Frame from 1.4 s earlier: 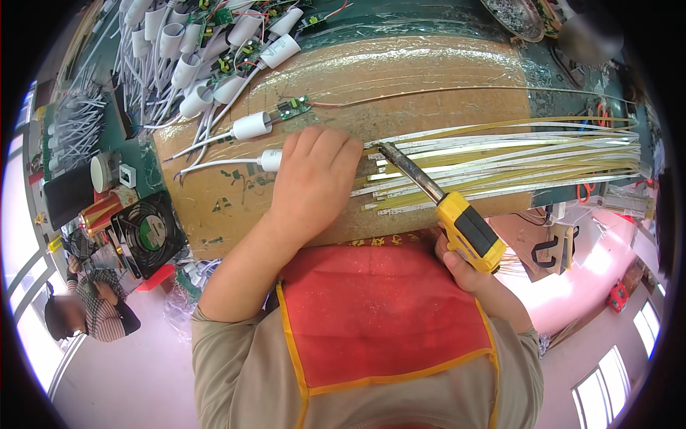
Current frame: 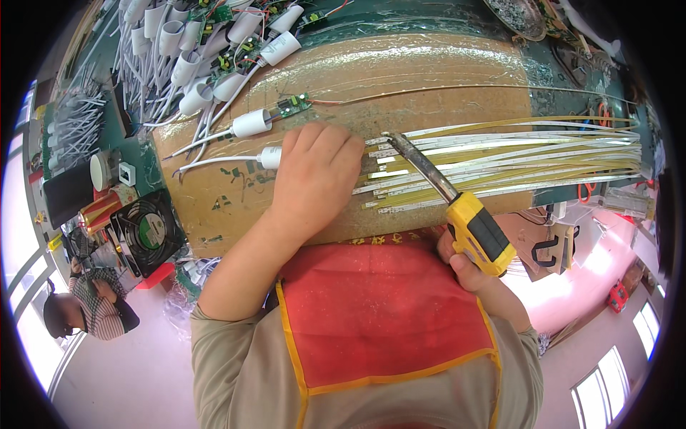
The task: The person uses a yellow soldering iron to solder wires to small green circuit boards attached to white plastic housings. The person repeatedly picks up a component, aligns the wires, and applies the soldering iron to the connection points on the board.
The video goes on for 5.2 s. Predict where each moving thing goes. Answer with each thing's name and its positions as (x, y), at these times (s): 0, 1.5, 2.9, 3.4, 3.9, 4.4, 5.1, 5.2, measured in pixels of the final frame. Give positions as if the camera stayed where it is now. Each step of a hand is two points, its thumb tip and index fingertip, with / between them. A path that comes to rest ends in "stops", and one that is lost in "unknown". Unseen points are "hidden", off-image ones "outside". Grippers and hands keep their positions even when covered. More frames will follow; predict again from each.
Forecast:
yellow soldering iron: (467, 219) (490, 195) (494, 194) (498, 192) (498, 191) (497, 193) (474, 202) (468, 203)
white housing with circuit board: (272, 158) (273, 157) (259, 141) (251, 147) (254, 139) stops
white housing with circuit board: (195, 100) (195, 100) (195, 100) (195, 100) (197, 96) (262, 184) stops
long white LED strip: (493, 122) (493, 122) (483, 99) stops
long white LED strip: hidden hidden (494, 110) (490, 94) stops
left hand: (351, 152)/(359, 145) (351, 152)/(359, 144) (356, 142)/(351, 136) (331, 116)/(331, 103) (216, 95)/(214, 71) (310, 181)/(319, 155) (316, 143)/(322, 124) (317, 143)/(321, 124)
right hand: (442, 260)/(446, 248) (463, 239)/(466, 215) (469, 240)/(469, 189) (475, 238)/(471, 189) (475, 237)/(472, 188) (476, 240)/(470, 190) (448, 245)/(448, 230) (444, 246)/(447, 231)

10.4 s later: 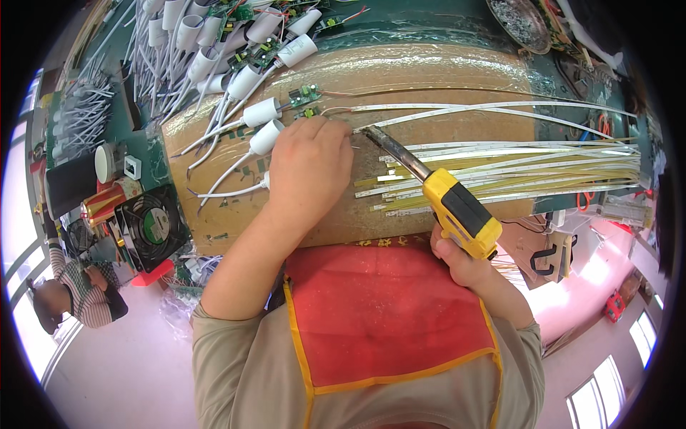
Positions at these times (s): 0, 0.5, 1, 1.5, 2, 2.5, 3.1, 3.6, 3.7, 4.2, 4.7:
white housing with circuit board: (274, 178) (274, 178) (274, 177) (274, 178) (268, 163) (266, 164) (270, 168) stops

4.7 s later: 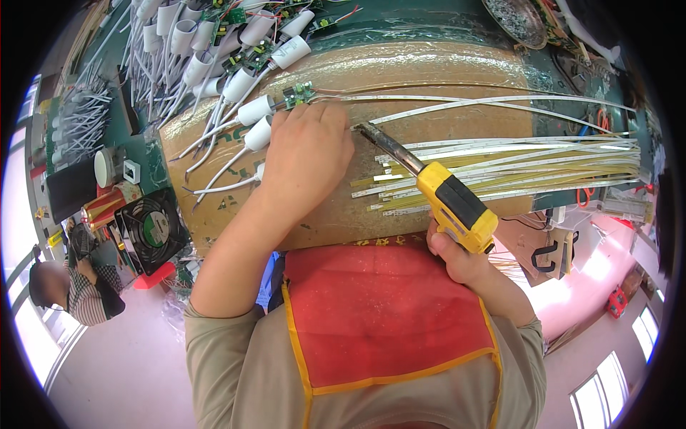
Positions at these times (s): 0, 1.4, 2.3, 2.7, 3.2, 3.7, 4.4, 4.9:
yellow soldering iron: (442, 191) hidden (497, 189) (500, 183) (506, 178) (505, 178) (497, 183) (468, 228)
white housing with circuit board: (258, 134) (258, 134) (258, 134) (258, 134) (258, 134) (254, 119) stops
white housing with circuit board: (268, 171) (268, 171) (273, 170) (275, 170) (275, 170) (261, 137) (266, 141) (266, 141)
white housing with circuit board: (290, 51) (290, 51) (290, 51) (292, 49) (317, 208) (285, 169) (290, 161) (291, 160)
left hand: (340, 130)/(338, 127) (341, 129)/(337, 127) (300, 115)/(295, 101) (291, 61)/(301, 37) (308, 218)/(327, 192) (316, 173)/(322, 148) (360, 160)/(374, 151) (362, 158)/(375, 151)

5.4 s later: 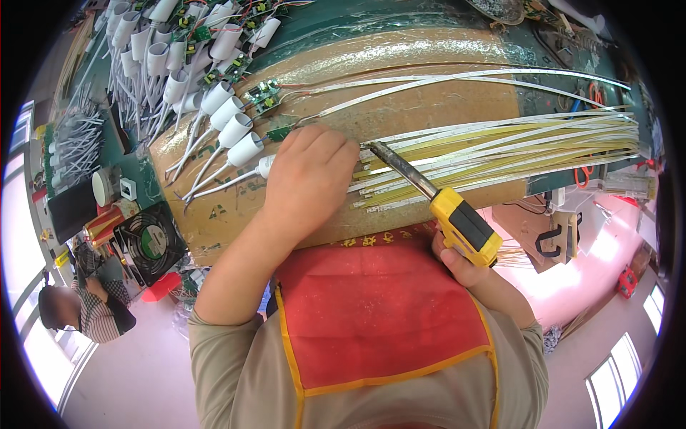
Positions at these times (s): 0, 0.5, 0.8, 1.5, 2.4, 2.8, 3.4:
right hand: (440, 254)/(438, 225) (438, 256)/(441, 236) (441, 255)/(443, 247) (440, 254)/(442, 240) (441, 254)/(442, 238) (441, 257)/(437, 221) (443, 256)/(443, 247)

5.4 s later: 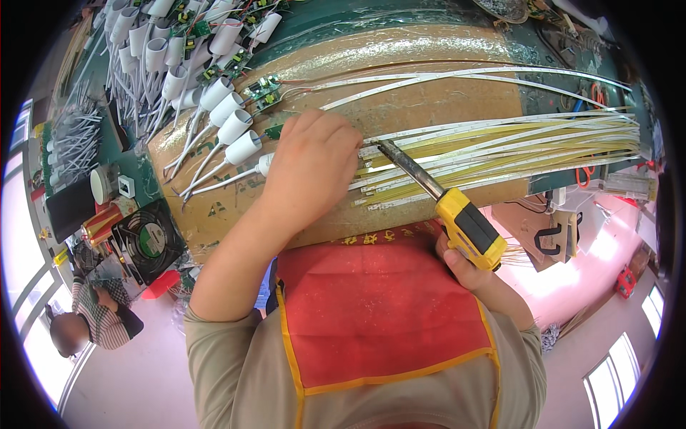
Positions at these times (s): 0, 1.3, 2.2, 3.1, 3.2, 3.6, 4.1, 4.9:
yellow soldering iron: (459, 216) (463, 216) (467, 214) (500, 196) (500, 196) (502, 194) (510, 188) (513, 187)
white housing with circuit board: (271, 164) hidden (271, 164) (271, 164) (271, 164) (271, 164) (261, 171) (244, 150)
white housing with circuit board: (217, 93) (217, 93) (217, 93) (217, 93) (217, 93) (217, 93) (217, 93) (223, 80)
right hand: (440, 254)/(443, 236) (444, 255)/(446, 246) (446, 255)/(449, 250) (465, 228)/(469, 216) (467, 229)/(470, 216) (467, 229)/(473, 214) (483, 234)/(481, 175) (488, 231)/(480, 175)

